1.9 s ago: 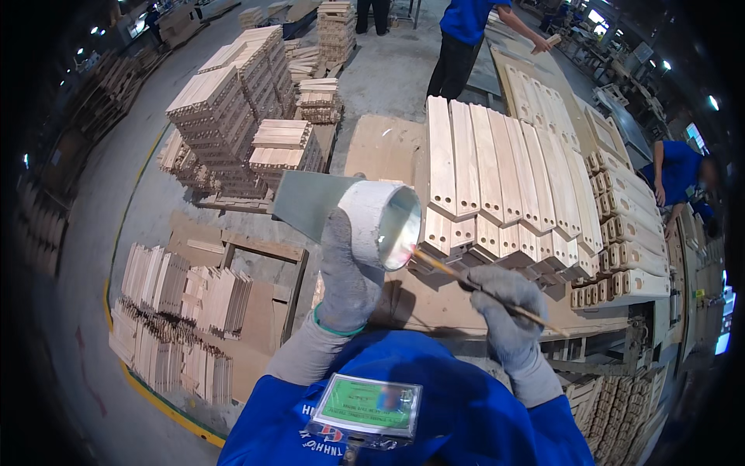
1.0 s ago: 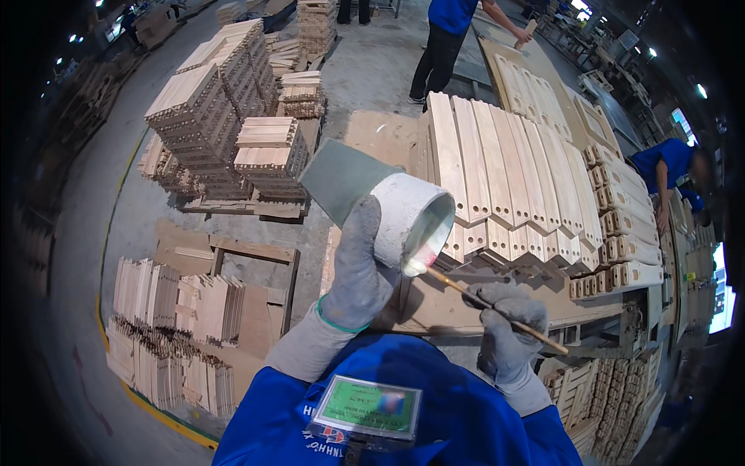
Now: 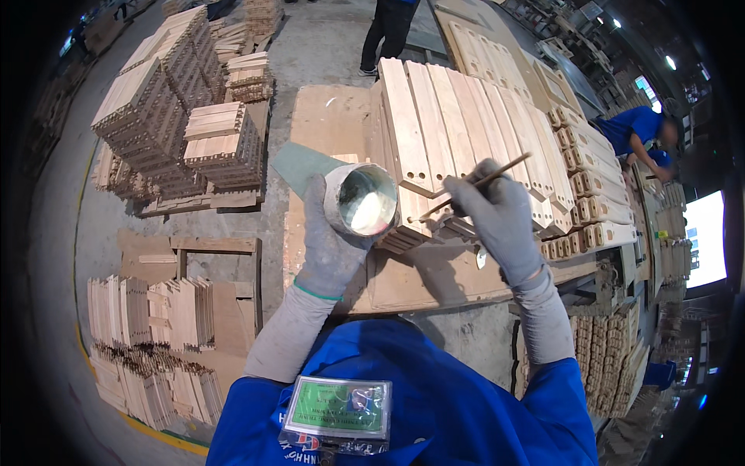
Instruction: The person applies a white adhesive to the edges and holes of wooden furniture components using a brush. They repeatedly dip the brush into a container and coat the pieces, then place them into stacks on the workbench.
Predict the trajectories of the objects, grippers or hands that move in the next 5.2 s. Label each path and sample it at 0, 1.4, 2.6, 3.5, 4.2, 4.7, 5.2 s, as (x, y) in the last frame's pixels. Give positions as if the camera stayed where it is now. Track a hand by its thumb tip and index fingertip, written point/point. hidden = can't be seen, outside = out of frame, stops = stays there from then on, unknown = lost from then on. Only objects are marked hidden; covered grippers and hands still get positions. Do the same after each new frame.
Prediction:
left hand: (309, 180)/(357, 167) (297, 193)/(365, 170) (309, 183)/(354, 170) (299, 188)/(342, 172) (410, 212)/(439, 178) (436, 215)/(450, 174) (338, 215)/(369, 180)
right hand: (452, 194)/(454, 188) (462, 292)/(467, 274) (473, 189)/(480, 188) (468, 183)/(476, 185) (527, 253)/(531, 241) (553, 295)/(563, 287) (530, 184)/(523, 186)

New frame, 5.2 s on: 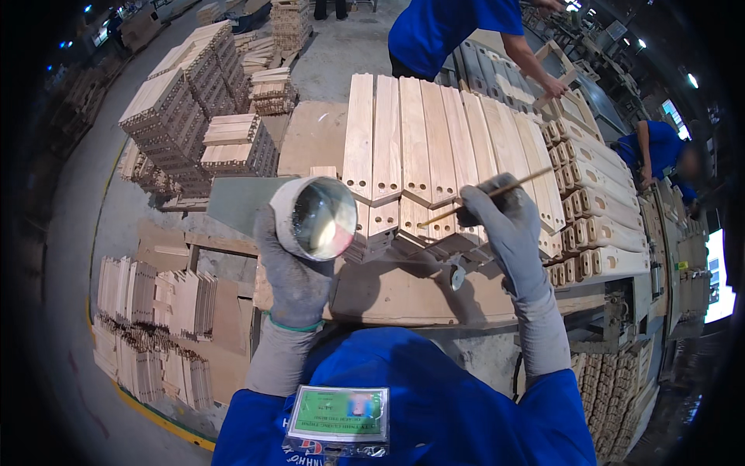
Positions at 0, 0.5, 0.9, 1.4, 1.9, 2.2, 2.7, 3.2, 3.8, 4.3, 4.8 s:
left hand: (261, 212)/(293, 184) (240, 225)/(264, 198) (239, 220)/(267, 193) (252, 230)/(265, 197) (254, 227)/(279, 200) (274, 218)/(307, 193) (305, 219)/(350, 175) (313, 212)/(351, 186) (264, 220)/(284, 195) (261, 220)/(292, 197) (291, 214)/(309, 190)
right hand: (471, 190)/(472, 194) (447, 187)/(453, 193) (434, 199)/(444, 202) (422, 192)/(431, 195) (431, 199)/(440, 201) (481, 212)/(476, 203) (459, 339)/(464, 331) (506, 255)/(507, 253) (473, 191)/(478, 195) (468, 200)/(474, 201) (488, 187)/(486, 194)

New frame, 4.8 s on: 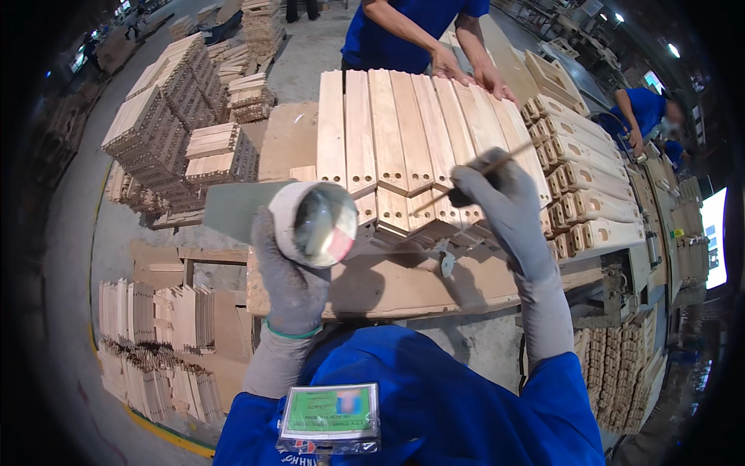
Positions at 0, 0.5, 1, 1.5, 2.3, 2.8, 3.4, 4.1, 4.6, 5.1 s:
left hand: (269, 215)/(286, 190) (266, 220)/(317, 168) (269, 217)/(316, 182) (252, 224)/(287, 197) (250, 231)/(283, 201) (305, 211)/(316, 182) (277, 219)/(342, 163) (271, 215)/(306, 183) (263, 220)/(291, 188) (314, 229)/(286, 192)
right hand: (463, 169)/(463, 176) (451, 336)/(458, 333) (503, 219)/(498, 218) (467, 178)/(473, 183) (461, 181)/(471, 187) (517, 176)/(514, 178) (470, 319)/(463, 308) (511, 180)/(511, 186) (501, 181)/(508, 185) (487, 191)/(490, 186)

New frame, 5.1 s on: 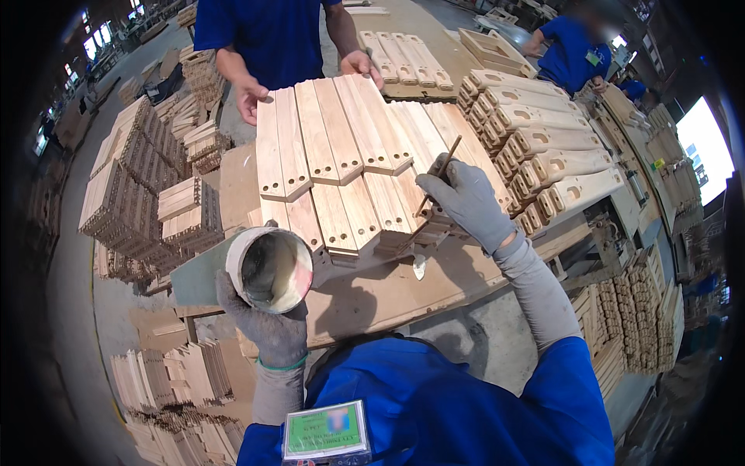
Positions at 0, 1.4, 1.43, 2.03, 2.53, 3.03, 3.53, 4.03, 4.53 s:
left hand: (256, 276)/(231, 245) (345, 265)/(373, 219) (355, 268)/(371, 217) (373, 262)/(398, 202) (289, 255)/(308, 218) (291, 257)/(280, 230) (300, 252)/(273, 231) (337, 248)/(273, 233) (375, 237)/(354, 196)
right hand: (423, 188)/(426, 182) (480, 264)/(482, 251) (486, 278)/(486, 265) (525, 298)/(535, 288) (475, 165)/(478, 172) (463, 170)/(471, 178) (452, 176)/(461, 182) (458, 177)/(466, 177) (510, 194)/(513, 194)

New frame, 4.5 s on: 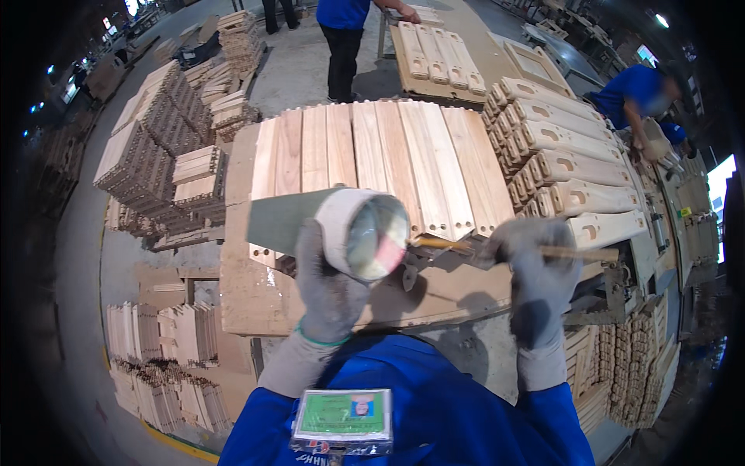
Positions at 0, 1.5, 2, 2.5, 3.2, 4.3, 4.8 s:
left hand: (339, 254)/(332, 203) (262, 242)/(290, 191) (253, 242)/(279, 196) (255, 246)/(278, 200) (314, 236)/(343, 198) (341, 254)/(368, 210) (371, 270)/(312, 235)
right hand: (503, 234)/(508, 233) (520, 192)/(522, 198) (496, 186)/(503, 194) (489, 193)/(497, 197) (530, 215)/(534, 212) (538, 191)/(536, 197) (513, 188)/(518, 189)

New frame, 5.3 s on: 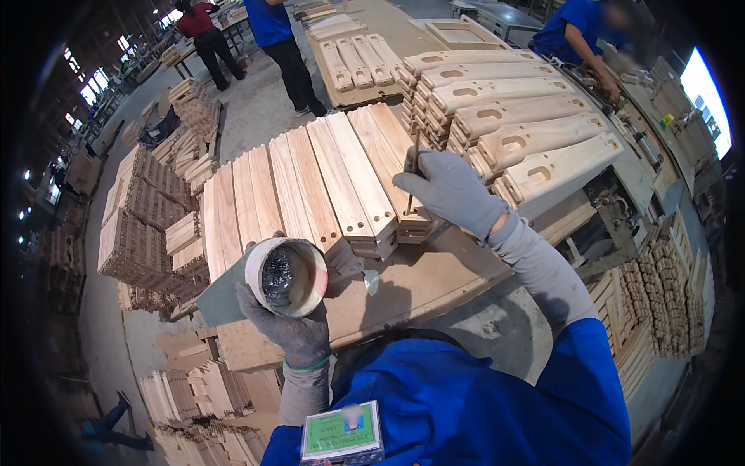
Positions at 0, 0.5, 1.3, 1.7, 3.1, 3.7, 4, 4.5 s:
left hand: (310, 275)/(244, 265) (256, 286)/(249, 258) (360, 279)/(294, 259) (339, 276)/(269, 264) (436, 241)/(452, 229) (431, 241)/(446, 229) (412, 251)/(435, 237) (339, 280)/(356, 236)
right hand: (403, 187)/(412, 179) (407, 175)/(421, 171) (423, 266)/(421, 248) (425, 326)/(437, 314) (433, 162)/(450, 153) (425, 166)/(437, 159) (451, 159)/(456, 155) (456, 288)/(473, 271)

